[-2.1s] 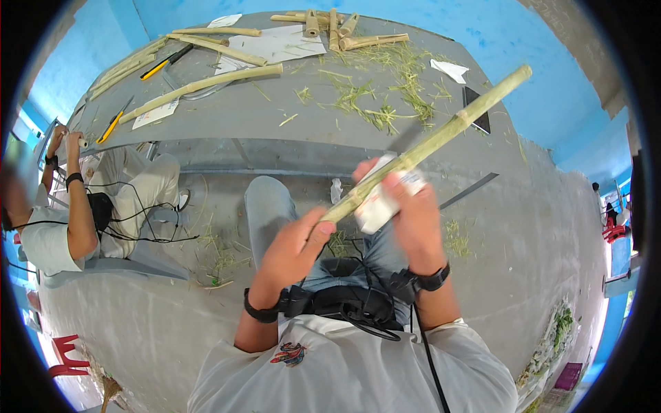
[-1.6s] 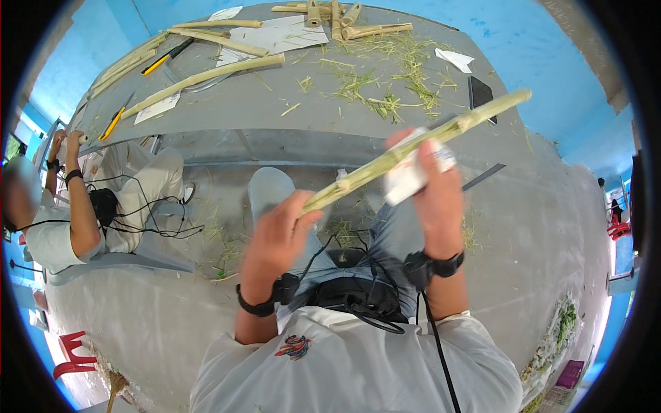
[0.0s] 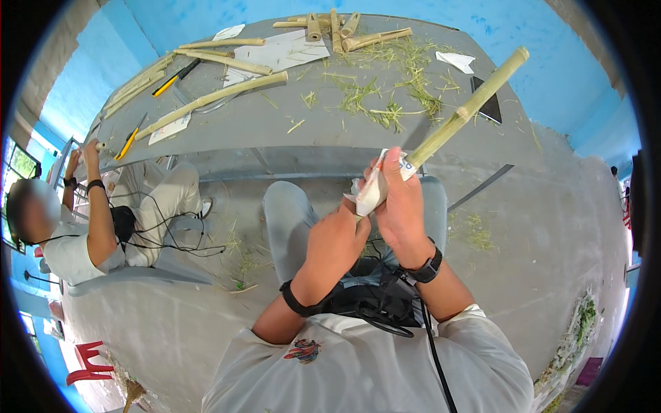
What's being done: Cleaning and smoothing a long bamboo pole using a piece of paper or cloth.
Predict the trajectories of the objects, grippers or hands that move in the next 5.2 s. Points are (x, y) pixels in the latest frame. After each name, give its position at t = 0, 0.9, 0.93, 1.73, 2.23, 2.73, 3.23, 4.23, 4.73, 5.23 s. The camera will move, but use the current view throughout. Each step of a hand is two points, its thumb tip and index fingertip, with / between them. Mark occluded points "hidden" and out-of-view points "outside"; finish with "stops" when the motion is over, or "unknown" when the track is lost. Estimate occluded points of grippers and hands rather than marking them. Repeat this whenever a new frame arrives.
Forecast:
long green bamboo pole: (434, 141) (400, 117) (398, 116) (356, 120) (356, 156) (349, 147) (352, 146) (297, 196) (267, 173) (268, 199)
white printed sandpaper piece: (376, 186) (399, 204) (400, 203) (381, 225) (374, 230) (379, 232) (369, 237) (364, 238) (370, 213) (376, 268)
left hand: (367, 221)/(353, 212) (375, 248)/(351, 256) (376, 248)/(353, 257) (342, 213)/(344, 187) (392, 181)/(365, 201) (358, 161)/(340, 195) (375, 157)/(352, 190) (329, 223)/(349, 211) (305, 189)/(292, 171) (300, 239)/(319, 217)
right hand: (401, 148)/(382, 167) (431, 151)/(389, 185) (430, 152)/(388, 187) (353, 190)/(360, 220) (361, 228)/(360, 207) (366, 230)/(366, 223) (361, 236)/(356, 223) (359, 236)/(359, 225) (360, 219)/(367, 207) (361, 261)/(356, 256)

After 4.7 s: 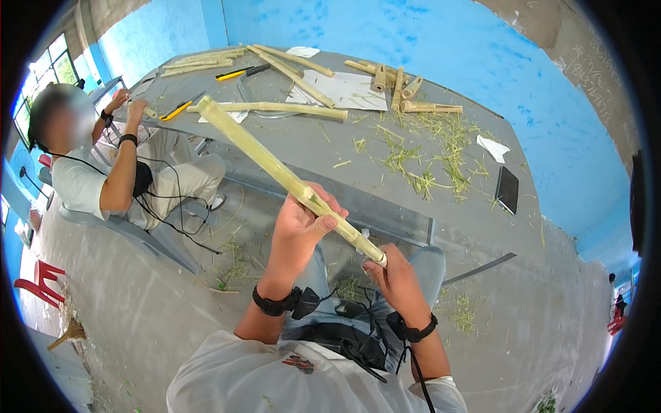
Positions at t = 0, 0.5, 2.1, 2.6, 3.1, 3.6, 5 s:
long green bamboo pole: (305, 194) (300, 217) (304, 202) (307, 192) (309, 192) (321, 194) (320, 202)
white printed sandpaper piece: (378, 261) (370, 310) (371, 303) (373, 258) (372, 262) (377, 270) (372, 287)
left hand: (338, 220)/(330, 201) (321, 259)/(342, 247) (346, 240)/(356, 227) (350, 227)/(350, 213) (346, 229)/(350, 212) (348, 234)/(353, 216) (352, 244)/(356, 231)
right hand: (367, 263)/(377, 255) (359, 298)/(354, 294) (361, 285)/(358, 287) (365, 260)/(381, 254) (366, 263)/(379, 260) (373, 268)/(381, 262) (365, 283)/(369, 282)

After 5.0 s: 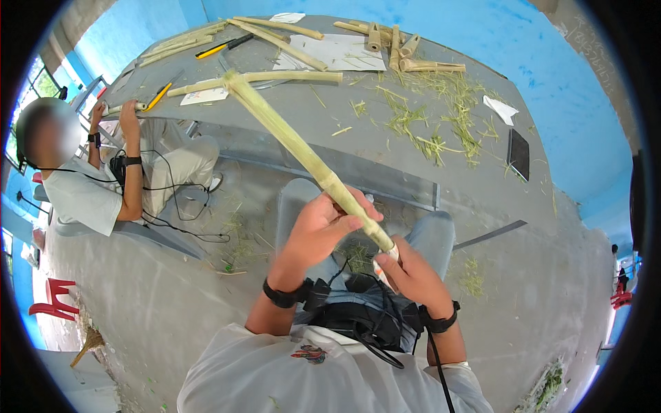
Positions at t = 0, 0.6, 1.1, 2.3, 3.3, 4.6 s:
long green bamboo pole: (322, 176) (323, 171) (321, 185) (333, 169) (337, 149) (282, 197)
white printed sandpaper piece: (385, 264) (382, 263) (383, 292) (379, 261) (381, 252) (390, 300)
left hand: (362, 221)/(365, 206) (364, 225)/(366, 205) (358, 245)/(368, 231) (370, 237)/(378, 221) (380, 225)/(384, 218) (343, 238)/(359, 212)
right hand: (378, 261)/(381, 258) (374, 263)/(382, 258) (375, 283)/(370, 273) (372, 261)/(370, 257) (376, 254)/(376, 241) (375, 281)/(371, 285)

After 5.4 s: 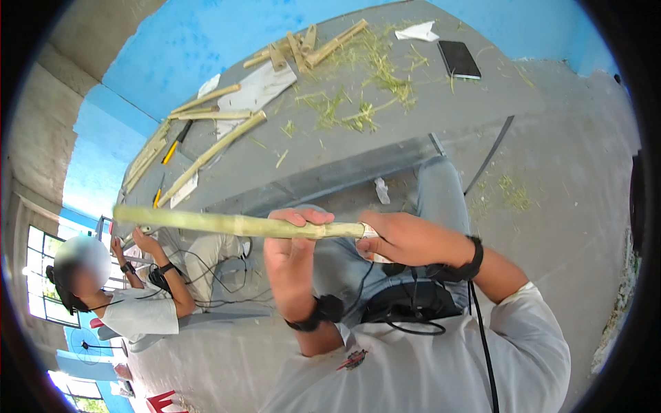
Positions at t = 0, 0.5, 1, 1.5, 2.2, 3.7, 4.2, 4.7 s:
long green bamboo pole: (251, 226) (256, 209) (257, 219) (245, 239) (251, 214) (251, 217) (263, 226) (261, 217)
white printed sandpaper piece: (373, 244) (394, 264) (385, 259) (401, 269) (358, 233) (359, 235) (389, 233) (359, 233)
left hand: (305, 236)/(299, 218) (312, 229)/(314, 209) (314, 241)/(316, 220) (318, 248)/(326, 230) (290, 218)/(288, 205) (272, 222)/(272, 209) (246, 229)/(252, 214) (269, 218)/(269, 206)
right hand: (362, 245)/(369, 234) (368, 251)/(371, 253) (366, 251)/(376, 251) (371, 260)/(375, 266) (354, 235)/(365, 222) (356, 240)/(365, 227) (382, 202)/(371, 223) (357, 233)/(360, 223)

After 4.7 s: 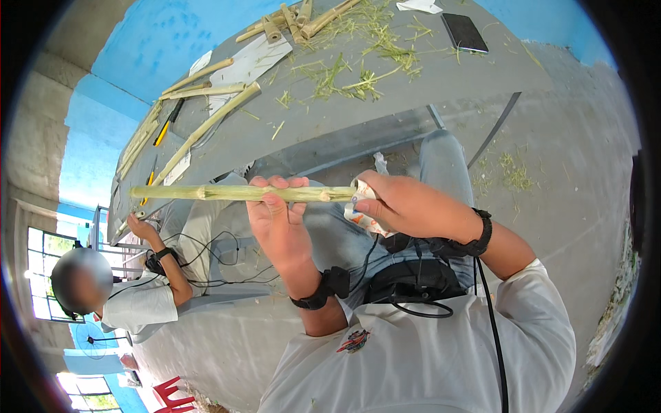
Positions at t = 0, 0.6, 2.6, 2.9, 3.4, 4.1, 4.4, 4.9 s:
long green bamboo pole: (258, 193) (252, 171) (269, 178) (279, 169) (266, 183) (285, 181) (289, 174) (289, 181)
white printed sandpaper piece: (364, 210) (359, 218) (366, 219) (351, 205) (380, 212) (369, 220) (361, 218) (379, 223)
left hand: (267, 194)/(267, 182) (299, 193)/(302, 169) (297, 189)/(309, 172) (314, 179)/(310, 165) (298, 189)/(302, 171) (315, 194)/(319, 176) (323, 189)/(320, 172) (296, 198)/(306, 167)
right hand: (361, 209)/(364, 199) (347, 215)/(352, 217) (357, 202)/(359, 205) (353, 193)/(356, 186) (371, 196)/(374, 193) (368, 200)/(367, 196) (359, 197)/(360, 197) (362, 201)/(360, 209)

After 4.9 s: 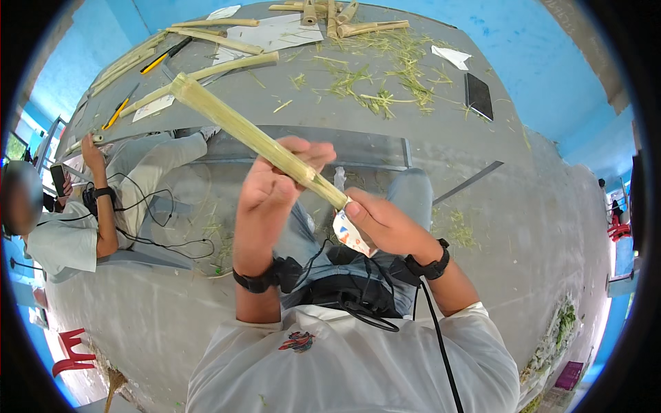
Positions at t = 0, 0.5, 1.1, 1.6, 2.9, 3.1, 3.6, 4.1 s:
long green bamboo pole: (284, 160) (276, 140) (294, 117) (268, 122) (274, 135) (280, 134) (279, 130) (293, 145)
white printed sandpaper piece: (352, 231) (331, 209) (326, 232) (302, 248) (340, 219) (327, 212) (323, 219) (317, 213)
left hand: (297, 178)/(309, 153) (284, 131)/(281, 121) (266, 109)/(281, 78) (269, 97)/(305, 67) (252, 116)/(268, 102) (292, 142)/(299, 126) (288, 147)/(296, 129) (314, 175)/(324, 156)
right hand: (347, 205)/(335, 212) (337, 185)/(337, 187) (370, 163)/(344, 191) (390, 155)/(360, 181) (341, 200)/(334, 205) (334, 186)/(332, 189) (325, 200)/(317, 199) (328, 197)/(310, 183)

